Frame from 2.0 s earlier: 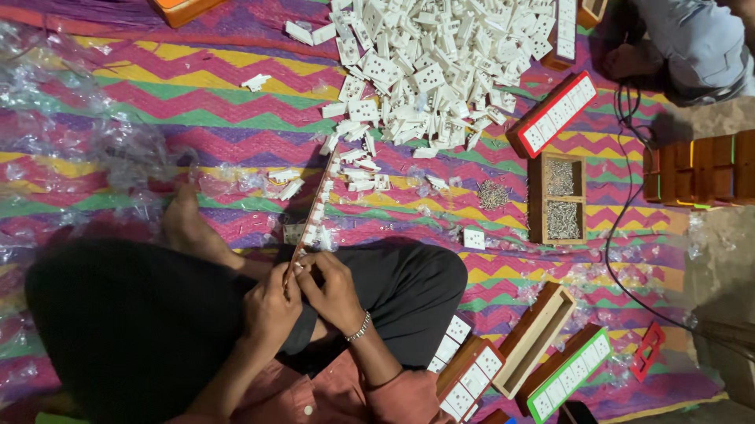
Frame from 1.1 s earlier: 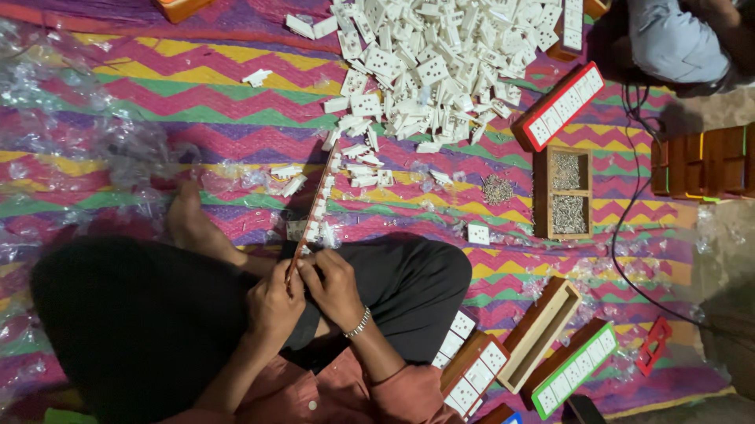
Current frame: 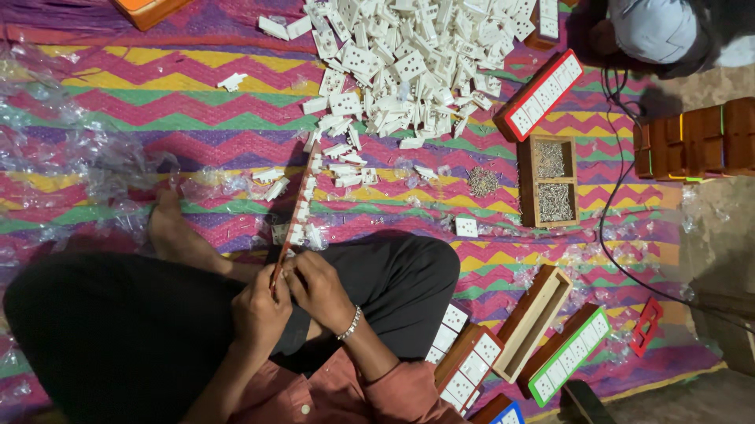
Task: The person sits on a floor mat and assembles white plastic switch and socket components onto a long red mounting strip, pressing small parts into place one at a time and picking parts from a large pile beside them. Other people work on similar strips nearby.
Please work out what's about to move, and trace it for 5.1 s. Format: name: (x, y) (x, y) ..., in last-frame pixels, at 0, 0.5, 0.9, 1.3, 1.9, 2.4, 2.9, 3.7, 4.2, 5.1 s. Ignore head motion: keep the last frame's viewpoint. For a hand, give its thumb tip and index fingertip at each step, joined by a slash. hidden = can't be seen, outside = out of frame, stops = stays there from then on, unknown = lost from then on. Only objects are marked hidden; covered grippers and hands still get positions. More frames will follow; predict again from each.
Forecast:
long red mounting strip with white switches: (297, 213) (303, 209) (300, 209) (297, 209) (291, 208) (291, 206) (293, 200) (287, 203) (276, 217) (253, 226)
left hand: (281, 273)/(277, 265) (285, 268)/(281, 262) (283, 268)/(279, 260) (280, 269)/(276, 261) (275, 269)/(270, 262) (274, 266)/(270, 260) (275, 262)/(271, 254) (271, 263)/(268, 255) (262, 278)/(258, 270) (235, 301)/(231, 289)
right hand: (286, 272)/(289, 267) (292, 267)/(296, 262) (291, 267)/(293, 259) (287, 268)/(289, 262) (279, 268)/(283, 262) (280, 266)/(281, 258) (282, 261)/(285, 256) (277, 265)/(277, 260) (267, 277)/(269, 273) (245, 298)/(246, 293)

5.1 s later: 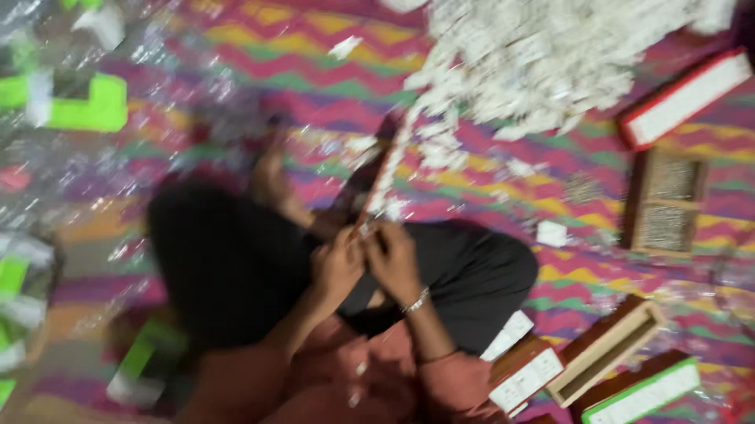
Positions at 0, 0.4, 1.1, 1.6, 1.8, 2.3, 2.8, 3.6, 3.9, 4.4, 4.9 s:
long red mounting strip with white switches: (385, 172) (367, 158) (366, 155) (373, 162) (372, 165) (374, 162) (376, 161) (378, 170) (371, 170) (369, 163) (372, 162)
left hand: (357, 236)/(354, 225) (341, 228)/(337, 219) (341, 230)/(337, 221) (348, 234)/(343, 224) (346, 236)/(340, 226) (343, 238)/(337, 225) (338, 238)/(334, 227) (342, 244)/(337, 230) (337, 244)/(333, 229) (332, 237)/(329, 227) (339, 236)/(333, 231)
right hand: (370, 234)/(371, 229) (350, 226)/(349, 221) (357, 229)/(352, 223) (369, 228)/(362, 219) (358, 236)/(352, 225) (364, 234)/(356, 225) (363, 239)/(355, 233) (368, 242)/(358, 234) (363, 243)/(352, 233) (349, 258)/(336, 232) (345, 232)/(350, 232)

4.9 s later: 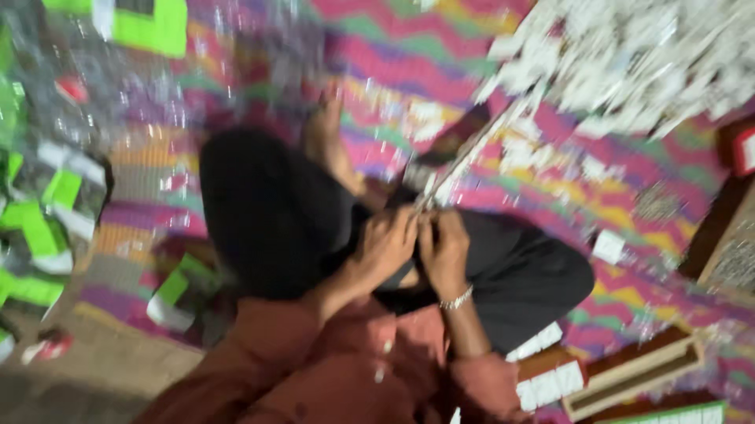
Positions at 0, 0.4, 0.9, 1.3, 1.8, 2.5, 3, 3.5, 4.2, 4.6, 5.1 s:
long red mounting strip with white switches: (465, 154) (458, 158) (448, 159) (445, 160) (450, 150) (450, 150) (450, 150) (446, 154) (436, 148) stops
left hand: (415, 218)/(411, 213) (412, 213)/(407, 209) (408, 208)/(402, 206) (404, 208)/(399, 207) (404, 207)/(399, 205) (403, 208)/(395, 209) (401, 209)/(395, 209) (399, 209)/(392, 210) (388, 207)/(383, 208) (385, 211)/(380, 206) (383, 213)/(378, 210)
right hand: (425, 217)/(430, 218) (422, 211)/(423, 210) (414, 211)/(416, 210) (415, 210)/(415, 208) (415, 203)/(416, 202) (413, 207)/(410, 210) (407, 209)/(410, 209) (405, 208)/(408, 207) (401, 232)/(398, 223) (399, 215)/(399, 211) (392, 216)/(399, 201)

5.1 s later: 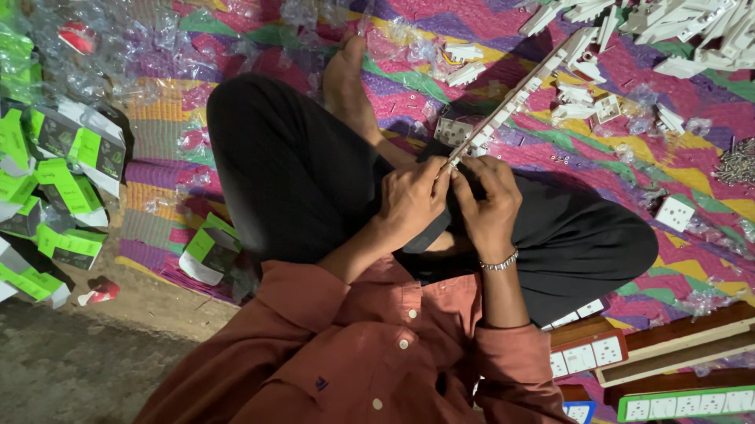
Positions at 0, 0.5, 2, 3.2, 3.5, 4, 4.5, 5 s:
long red mounting strip with white switches: (507, 102) (507, 103) (513, 110) (500, 119) (497, 120) (509, 127) (498, 124) (500, 127)
left hand: (448, 170)/(444, 168) (447, 171)/(444, 169) (448, 179)/(448, 174) stops
right hand: (458, 174)/(468, 158) (458, 177)/(472, 145) (468, 174)/(469, 165) (457, 186)/(467, 160) (455, 184)/(467, 159) (473, 178)/(472, 164) (454, 182)/(466, 166) (454, 186)/(466, 167)

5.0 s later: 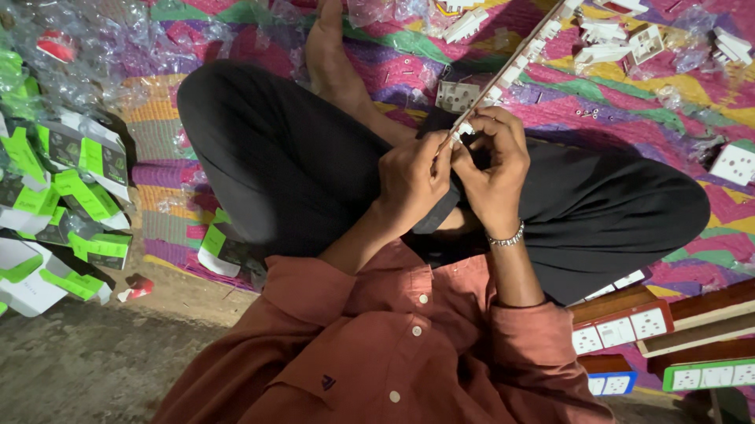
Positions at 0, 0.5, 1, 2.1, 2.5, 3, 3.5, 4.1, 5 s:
long red mounting strip with white switches: (506, 68) (505, 69) (503, 71) (500, 72) (496, 77) stops
right hand: (458, 145)/(469, 122) (460, 145)/(469, 122) (460, 151)/(459, 141) (470, 162)/(471, 141) (470, 161)/(468, 142) (464, 168)/(463, 143) (465, 172)/(461, 145) (467, 151)/(469, 144) (469, 151)/(468, 143)

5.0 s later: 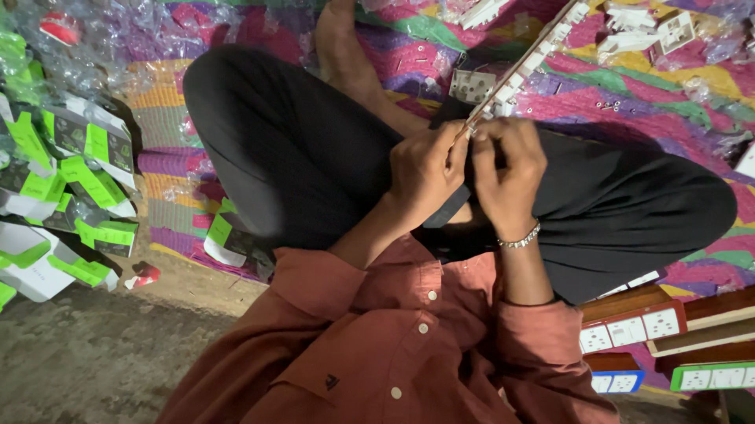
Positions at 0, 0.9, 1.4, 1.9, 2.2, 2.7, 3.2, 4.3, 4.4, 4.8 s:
right hand: (484, 137)/(484, 129) (474, 148)/(477, 150) (515, 143)/(514, 133) (506, 135)/(506, 136) (478, 135)/(485, 134) (478, 131)/(483, 130) (478, 143)/(483, 133) (475, 142)/(478, 143) (478, 137)/(486, 135) (476, 130)/(484, 132)

